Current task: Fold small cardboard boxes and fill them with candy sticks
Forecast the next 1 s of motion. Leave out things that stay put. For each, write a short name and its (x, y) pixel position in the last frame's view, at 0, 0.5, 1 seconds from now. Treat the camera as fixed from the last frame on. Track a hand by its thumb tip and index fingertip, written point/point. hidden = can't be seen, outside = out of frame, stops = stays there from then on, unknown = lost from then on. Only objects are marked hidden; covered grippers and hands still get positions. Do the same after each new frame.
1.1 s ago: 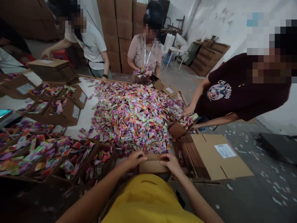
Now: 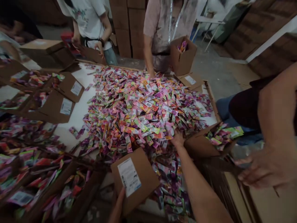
small cardboard box: (135, 180) (125, 185) (111, 193)
handful of colorful candy sticks: hidden (148, 171) (117, 176)

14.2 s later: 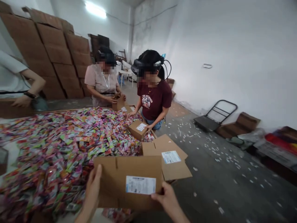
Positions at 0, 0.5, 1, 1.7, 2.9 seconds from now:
small cardboard box: (129, 182) (86, 220) (86, 209) (88, 222) outside

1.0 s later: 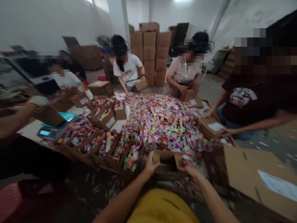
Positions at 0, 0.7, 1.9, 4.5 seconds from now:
small cardboard box: (166, 164) (169, 172) (169, 174) (159, 156)
left hand: (160, 164)/(155, 153) (157, 163)/(157, 161) (159, 175)/(161, 167) (162, 164)/(153, 151)

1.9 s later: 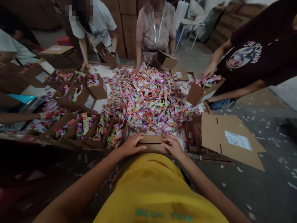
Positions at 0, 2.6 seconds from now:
small cardboard box: (152, 144) (144, 130)
left hand: (143, 146)/(145, 139) (147, 137)/(137, 126)
right hand: (161, 145)/(161, 140) (150, 131)/(148, 132)

